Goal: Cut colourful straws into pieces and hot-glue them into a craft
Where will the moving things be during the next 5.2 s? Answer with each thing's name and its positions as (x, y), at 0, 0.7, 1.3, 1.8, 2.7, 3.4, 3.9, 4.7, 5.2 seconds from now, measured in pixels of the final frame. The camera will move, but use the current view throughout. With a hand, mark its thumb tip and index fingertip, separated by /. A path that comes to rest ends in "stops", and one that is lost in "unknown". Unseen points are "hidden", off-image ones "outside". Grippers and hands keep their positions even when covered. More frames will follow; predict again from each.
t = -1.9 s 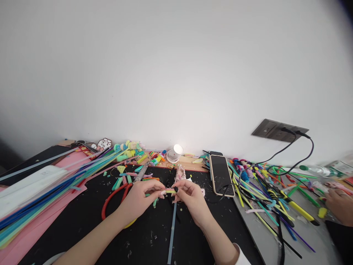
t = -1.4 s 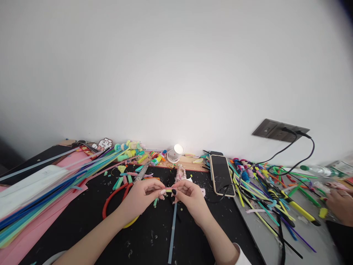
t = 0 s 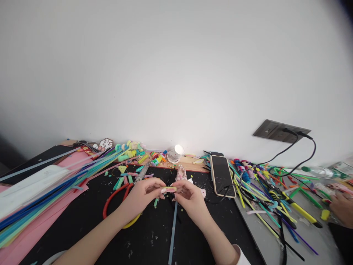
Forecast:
yellow and pink straw piece: (170, 189) (169, 189) (170, 190) (171, 191) (162, 174) (159, 171) stops
left hand: (166, 188)/(167, 190) (165, 187)/(167, 190) (165, 189)/(168, 188) (164, 190)/(168, 190) (157, 176)/(158, 175) (155, 174)/(155, 174) stops
right hand: (173, 196)/(172, 188) (174, 190)/(174, 190) (175, 186)/(175, 191) (175, 186)/(177, 194) (191, 192)/(192, 179) (184, 189)/(180, 190) (182, 190)/(177, 189) (182, 192)/(181, 196) (187, 186)/(184, 182)

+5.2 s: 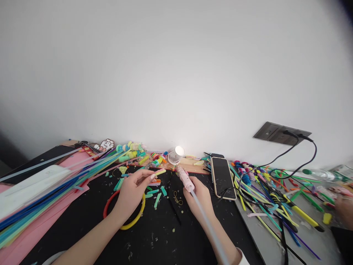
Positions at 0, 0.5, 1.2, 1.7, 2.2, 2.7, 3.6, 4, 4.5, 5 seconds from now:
yellow and pink straw piece: (159, 172) (168, 182) (171, 192) (169, 192) (169, 193) (169, 193) (169, 192) (169, 193) (170, 191) (170, 190)
pink hot glue gun: (185, 179) (178, 183) (177, 178) stops
left hand: (155, 175)/(155, 176) (163, 183)/(162, 184) (166, 191)/(166, 193) (167, 191)/(166, 191) (166, 191)/(166, 194) (166, 192)/(166, 195) (165, 191)/(166, 194) (165, 192)/(166, 195) (165, 188)/(166, 190) (162, 191)/(168, 192)
right hand: (187, 188)/(184, 183) (186, 192)/(184, 178) (177, 195)/(174, 193) (176, 195)/(174, 194) (176, 196)/(174, 194) (176, 197)/(173, 195) (176, 197)/(174, 194) (175, 197)/(175, 196) (176, 196)/(176, 192) (174, 193)/(177, 190)

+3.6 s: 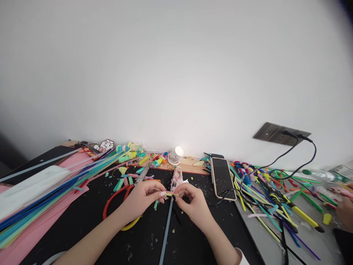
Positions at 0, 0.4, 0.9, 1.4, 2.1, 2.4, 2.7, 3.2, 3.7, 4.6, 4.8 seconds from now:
yellow and pink straw piece: (169, 194) (169, 194) (171, 192) (170, 191) (168, 185) (164, 180) (161, 178) stops
pink hot glue gun: (177, 180) (177, 180) (177, 180) (177, 180) (178, 183) (180, 183) (181, 185) (181, 188) (182, 187) (186, 183) (182, 186)
left hand: (166, 192)/(166, 195) (166, 193)/(166, 196) (165, 189)/(167, 191) (163, 193)/(169, 194) (160, 186)/(164, 188) (158, 183)/(160, 184) (154, 180)/(155, 184) stops
right hand: (176, 198)/(174, 195) (175, 198)/(175, 197) (176, 197)/(176, 194) (175, 194)/(178, 191) (186, 194)/(185, 180) (188, 194)/(186, 183) unknown

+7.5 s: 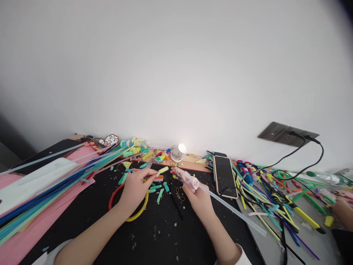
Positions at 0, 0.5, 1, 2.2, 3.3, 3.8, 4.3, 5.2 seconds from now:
yellow and pink straw piece: (163, 170) (157, 164) (162, 167) (155, 160) (160, 164) (166, 174) (167, 175) (171, 181)
green straw piece: (166, 187) (166, 187) (166, 187) (166, 185) (168, 185) (169, 186) (169, 184) (172, 182)
left hand: (156, 174)/(157, 178) (152, 169)/(152, 171) (157, 171)/(155, 174) (151, 163)/(147, 163) (156, 164)/(151, 166) (163, 170)/(158, 172) (164, 172)/(159, 175) (166, 179)/(166, 180)
right hand: (186, 184)/(183, 187) (191, 192)/(188, 178) (173, 196)/(168, 186) (169, 195)/(164, 190) (177, 189)/(170, 185) (175, 191)/(170, 186) (177, 189)/(171, 192) (177, 186)/(176, 192)

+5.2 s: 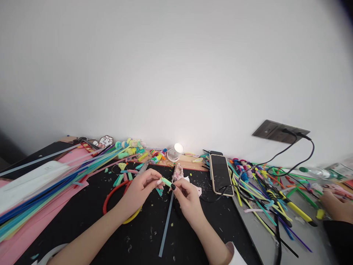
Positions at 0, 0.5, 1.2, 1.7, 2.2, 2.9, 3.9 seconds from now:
green straw piece: (167, 183) (167, 183) (167, 185) (168, 187) stops
left hand: (161, 180)/(161, 180) (163, 184)/(161, 181) (162, 183)/(160, 186) (164, 185)/(162, 188) (165, 189)/(162, 189) (164, 187)/(169, 188) (160, 186)/(165, 193)
right hand: (173, 186)/(171, 192) (174, 185)/(174, 193) (175, 184)/(182, 195) (175, 185)/(175, 193) (174, 186)/(176, 195) (172, 190)/(170, 189) (173, 189)/(171, 191)

